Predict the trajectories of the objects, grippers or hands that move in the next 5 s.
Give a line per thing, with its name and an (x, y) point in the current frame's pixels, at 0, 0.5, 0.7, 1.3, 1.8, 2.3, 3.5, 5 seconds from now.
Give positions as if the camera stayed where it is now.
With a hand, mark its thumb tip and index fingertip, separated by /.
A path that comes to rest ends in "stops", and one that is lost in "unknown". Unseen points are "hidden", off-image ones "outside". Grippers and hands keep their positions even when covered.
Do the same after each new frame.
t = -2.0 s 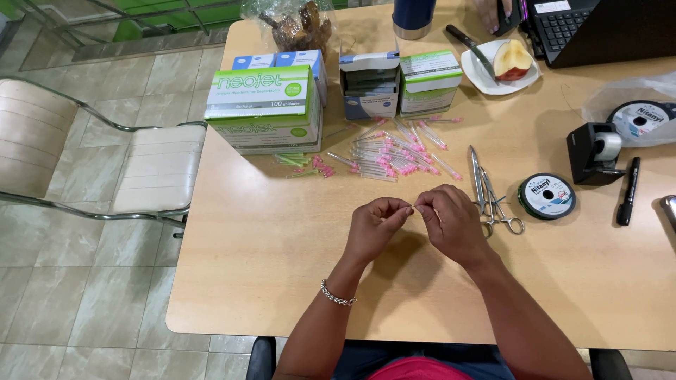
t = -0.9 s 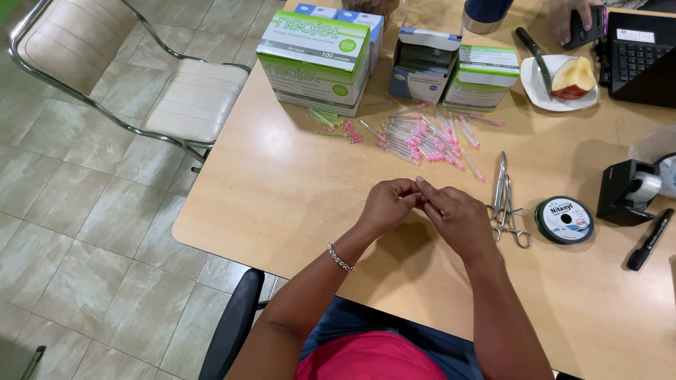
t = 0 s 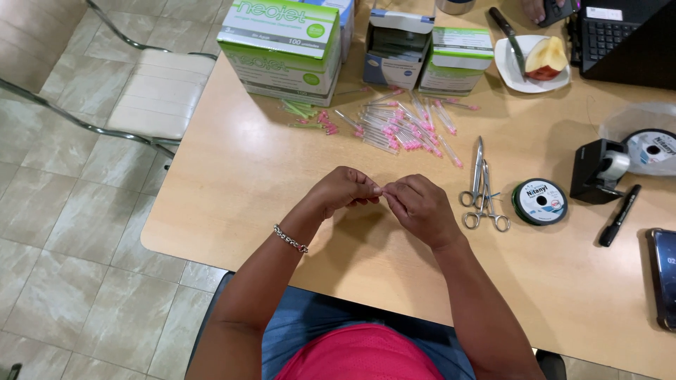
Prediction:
capped needle with green thread: (382, 192) (431, 168) (434, 168) (421, 175) (417, 178) (413, 177) (410, 177) (415, 189)
left hand: (378, 193)/(379, 194) (387, 156)/(392, 152) (389, 157)/(387, 154) (412, 179)/(415, 174) (413, 176)/(415, 174) (412, 183)/(413, 177) (409, 180)/(410, 168) (414, 196)/(414, 193)
right hand: (386, 191)/(386, 190) (432, 168)/(433, 169) (434, 167)/(436, 167) (426, 174)/(427, 175) (426, 176)/(425, 178) (426, 177)/(422, 181) (417, 179)/(418, 176) (415, 195)/(415, 185)

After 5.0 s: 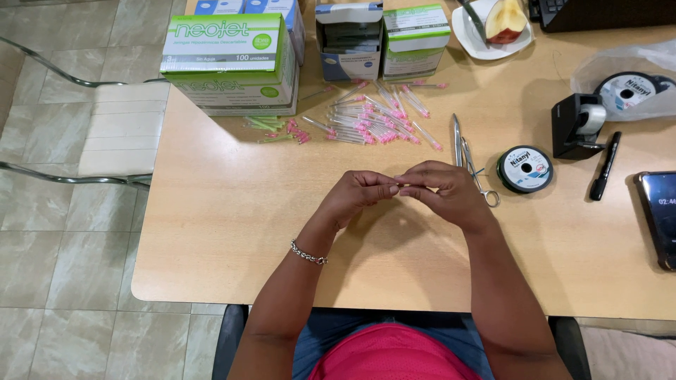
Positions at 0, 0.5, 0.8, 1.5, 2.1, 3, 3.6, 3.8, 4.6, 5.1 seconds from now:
capped needle with green thread: (399, 185) (400, 185) (399, 179) (397, 181) (389, 184) (391, 185) (397, 198) (401, 199) (393, 196) (382, 186)
left hand: (400, 192)/(400, 187) (398, 192)/(398, 186) (395, 185)/(396, 179) (400, 183)/(397, 182) (393, 185)/(392, 182) (394, 181)/(393, 185) (397, 193)/(407, 190) (396, 197)/(408, 188) (401, 193)/(409, 181) (395, 182)/(401, 174)
right hand: (400, 191)/(399, 181) (399, 197)/(399, 179) (401, 190)/(401, 172) (398, 187)/(393, 171) (397, 185)/(392, 175) (395, 187)/(394, 178) (405, 196)/(404, 189) (414, 194)/(413, 191) (410, 188)/(409, 185) (400, 180)/(402, 180)

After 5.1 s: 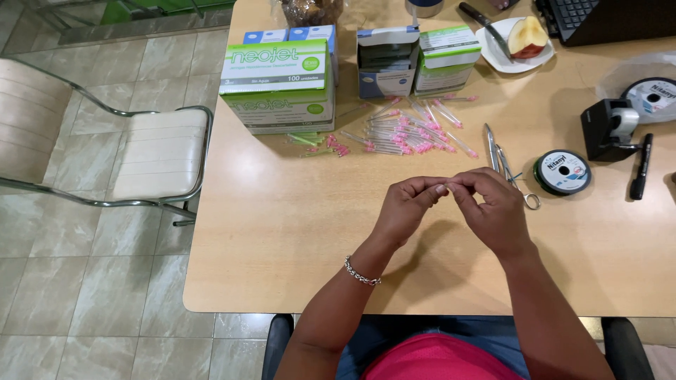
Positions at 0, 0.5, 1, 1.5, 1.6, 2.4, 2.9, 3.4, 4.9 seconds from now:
capped needle with green thread: (445, 186) (450, 182) (442, 179) hidden hidden hidden hidden (326, 163) (326, 163)
left hand: (446, 186)/(450, 178) (444, 188)/(449, 175) (436, 181)/(442, 170) (373, 173)/(374, 168) (341, 162)/(343, 160) (358, 124)/(358, 115) (375, 109)/(370, 114) (437, 189)/(442, 191) (414, 174)/(421, 159)
right hand: (453, 182)/(455, 182) (459, 179)/(461, 177) (452, 184)/(446, 178) (464, 173)/(454, 169) (459, 176)/(450, 173) (431, 199)/(430, 194) (457, 182)/(455, 164) (449, 177)/(449, 188) (534, 169)/(592, 148)

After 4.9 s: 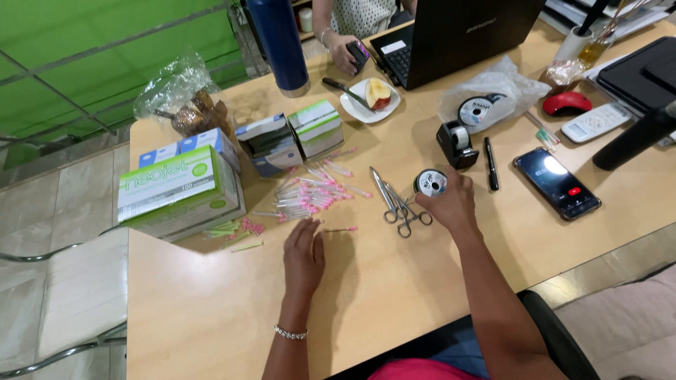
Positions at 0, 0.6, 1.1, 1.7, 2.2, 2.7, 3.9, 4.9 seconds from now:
Nitanyl spool of green nylon line: (431, 184) (386, 189) (349, 175) (404, 167) (485, 158) hidden (458, 201) (458, 201)
strand of green nylon line: hidden hidden hidden (354, 176) (319, 144) (302, 142) (325, 158) (399, 209)
left hand: (318, 235)/(319, 221) (378, 204)/(378, 186) (340, 193)/(339, 180) (311, 194)/(313, 179) (213, 147)/(217, 144) (129, 146)/(129, 143) (294, 160)/(298, 154) (169, 250)/(153, 234)
right hand: (412, 198)/(448, 167) (378, 220)/(391, 160) (384, 186)/(430, 153) (405, 145)/(400, 139) (485, 117)/(484, 117) unknown

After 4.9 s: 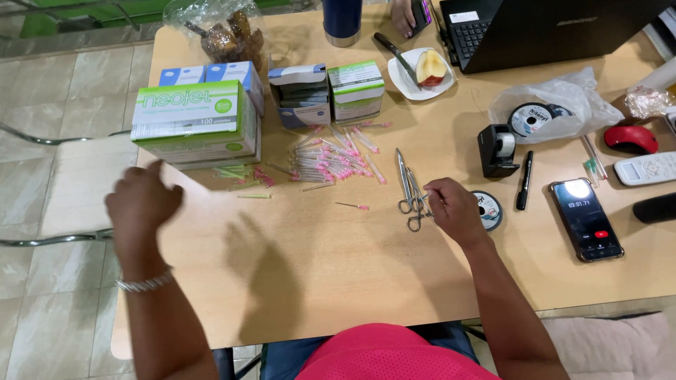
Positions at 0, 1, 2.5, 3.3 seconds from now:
steel scissors: (405, 182) (407, 168) (403, 164) (421, 249)
strand of green nylon line: (420, 201) (417, 256) (415, 261) (401, 238)
left hand: (177, 180)/(164, 158) (400, 225)/(402, 225) (403, 228)/(403, 228) (398, 224)/(399, 227)
right hand: (432, 191)/(428, 188) (410, 192)/(420, 193) (413, 190)/(417, 188) (419, 261)/(418, 281)

